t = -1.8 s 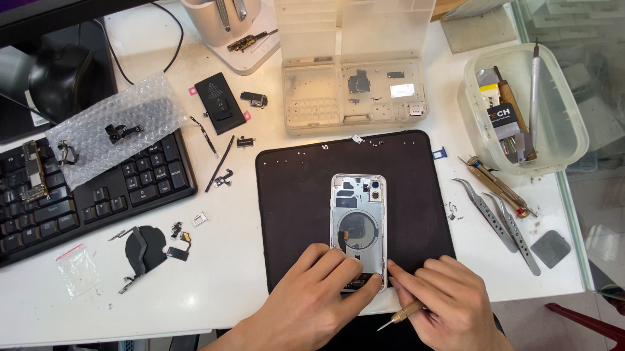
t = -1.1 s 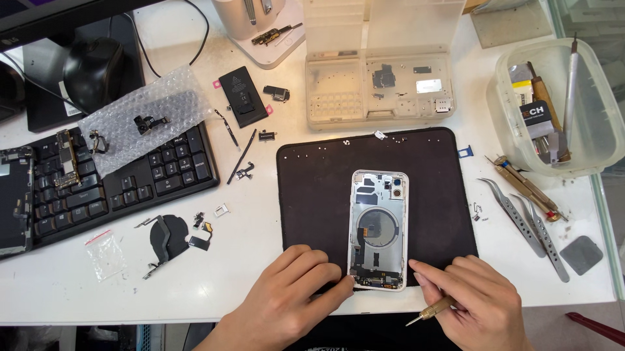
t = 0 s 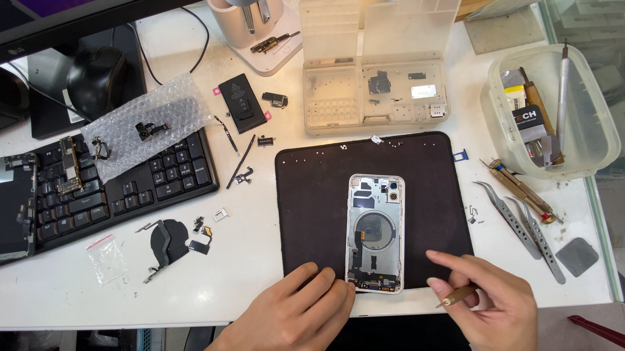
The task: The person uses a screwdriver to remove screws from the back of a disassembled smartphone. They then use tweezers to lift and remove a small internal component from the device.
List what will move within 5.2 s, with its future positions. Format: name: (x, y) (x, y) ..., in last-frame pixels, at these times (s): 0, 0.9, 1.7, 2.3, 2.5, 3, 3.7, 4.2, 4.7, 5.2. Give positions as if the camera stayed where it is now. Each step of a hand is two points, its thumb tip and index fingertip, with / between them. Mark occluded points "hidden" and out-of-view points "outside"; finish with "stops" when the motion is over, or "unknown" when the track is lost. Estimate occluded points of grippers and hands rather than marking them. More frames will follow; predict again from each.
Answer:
brass precision screwdriver: (461, 294) (474, 258) (483, 230) (496, 229) (508, 242) (441, 162) (336, 143) (327, 147) (354, 201) (353, 208)
left hand: (334, 313)/(347, 292) (343, 313)/(350, 296) (365, 297)/(350, 249) (359, 305)/(344, 256) (359, 300)/(342, 250) (359, 298)/(341, 247) (358, 299)/(341, 251) (360, 300)/(341, 251) (307, 248)/(287, 233) (310, 251)/(295, 246)
right hand: (433, 286)/(436, 251) (462, 260)/(460, 246) (476, 228)/(486, 217) (487, 225)/(496, 215) (497, 242)/(507, 230) (460, 162)/(451, 126) (344, 146)/(348, 138) (336, 148)/(334, 141) (370, 190)/(356, 173) (367, 198)/(351, 180)

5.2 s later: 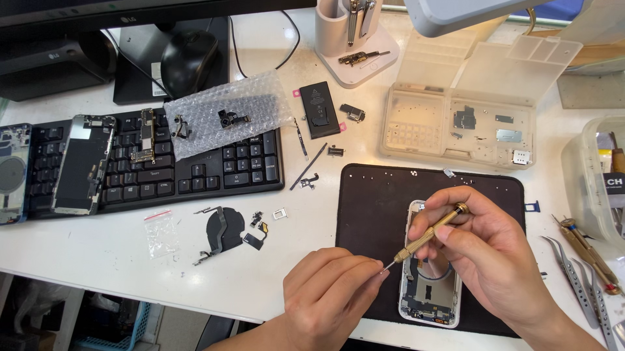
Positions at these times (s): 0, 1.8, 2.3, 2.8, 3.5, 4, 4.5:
brass precision screwdriver: (427, 235) (463, 84) (450, 93) (451, 98) (412, 222) (407, 226) (406, 229)
right hand: (444, 229)/(429, 207) (463, 91)/(491, 48) (432, 101)/(443, 83) (455, 99)/(470, 71) (417, 221)/(420, 199) (412, 226)/(415, 203) (412, 230)/(414, 208)

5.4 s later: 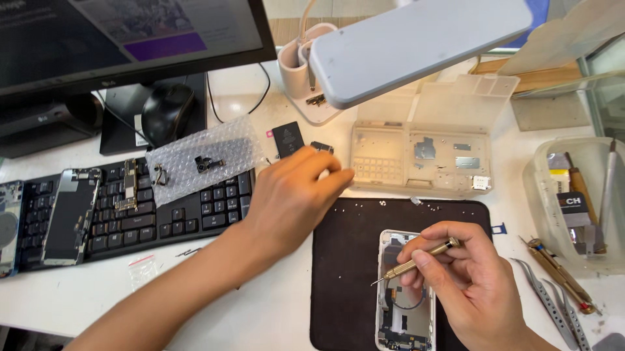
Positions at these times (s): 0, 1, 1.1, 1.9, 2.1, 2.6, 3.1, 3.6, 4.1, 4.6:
brass precision screwdriver: (415, 262) (422, 257) (422, 257) (403, 273) (398, 278) (395, 281) (393, 280) (444, 311) (429, 339) (430, 345)
left hand: (340, 189)/(343, 179) (363, 162)/(359, 158) (364, 162)/(360, 157) (351, 309)/(339, 286) (354, 309)/(344, 295) (351, 307)/(345, 302) (350, 307)/(345, 302) (366, 343)/(364, 326) outside/(371, 343) outside/(373, 348)
right hand: (424, 261)/(426, 235) (428, 257)/(431, 232) (427, 257)/(431, 233) (410, 274)/(411, 244) (408, 281)/(407, 250) (402, 281)/(400, 253) (399, 283)/(397, 253) (446, 317)/(458, 279) (431, 348)/(435, 335) outside/(429, 339)

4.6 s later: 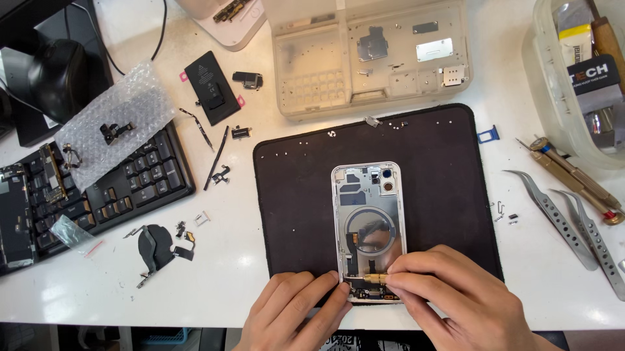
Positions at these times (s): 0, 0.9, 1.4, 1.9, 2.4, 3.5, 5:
left hand: (351, 309)/(343, 289) (345, 304)/(335, 277) (345, 305)/(336, 278) (345, 307)/(335, 281) (345, 308)/(335, 282) (343, 308)/(335, 284) (345, 303)/(348, 296)
right hand: (399, 290)/(398, 275) (396, 301)/(391, 277) (396, 299)/(392, 277) (395, 300)/(390, 278) (393, 302)/(388, 278) (398, 302)/(390, 277) (391, 304)/(380, 273)

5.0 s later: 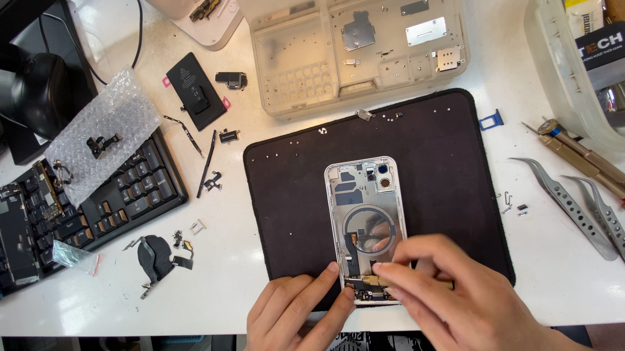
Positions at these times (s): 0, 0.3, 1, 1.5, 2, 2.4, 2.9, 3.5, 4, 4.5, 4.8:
brass precision screwdriver: (400, 282) (401, 282) (400, 281) (401, 281) (401, 282) (401, 282) (406, 313) (422, 312) outside outside (545, 266)
left hand: (348, 299)/(351, 292) (349, 300)/(351, 292) (346, 299)/(351, 292) (346, 301)/(351, 291) (348, 300)/(353, 292) (350, 301)/(352, 292) (370, 335)/(339, 293) (404, 328)/(399, 324) (519, 281)/(540, 244) (510, 259)/(524, 230) (310, 273)/(298, 265)
right hand: (397, 300)/(384, 268) (398, 296)/(384, 264) (409, 291)/(388, 257) (403, 294)/(388, 261) (401, 296)/(388, 264) (394, 297)/(388, 262) (414, 319)/(418, 290) (421, 312)/(430, 292) outside outside (547, 267)/(556, 241)

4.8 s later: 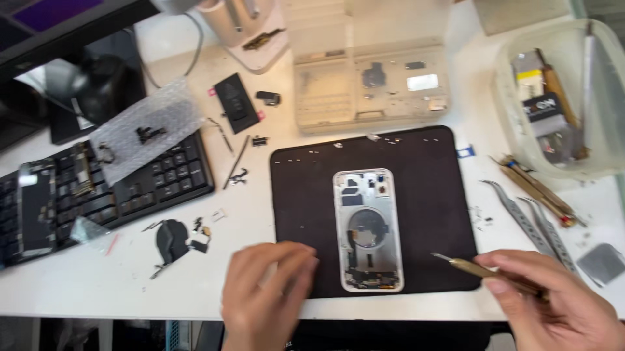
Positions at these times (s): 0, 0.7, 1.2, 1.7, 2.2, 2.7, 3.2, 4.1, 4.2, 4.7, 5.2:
brass precision screwdriver: (490, 276) (333, 234) (367, 262) (367, 261) (366, 261) (367, 261) (367, 261) (389, 284) stops
left hand: (316, 263)/(311, 253) (289, 256)/(281, 243) (318, 269)/(307, 255) (318, 267)/(311, 259) (319, 268)/(312, 260) (318, 267)/(311, 261) (319, 268)/(310, 259) (348, 302)/(333, 254) stops
right hand: (492, 277)/(497, 256) (336, 241)/(331, 221) (373, 264)/(370, 239) (372, 265)/(371, 240) (370, 265)/(369, 241) (373, 267)/(371, 242) (373, 267)/(371, 243) (398, 293)/(395, 269) (396, 293)/(393, 268) stops

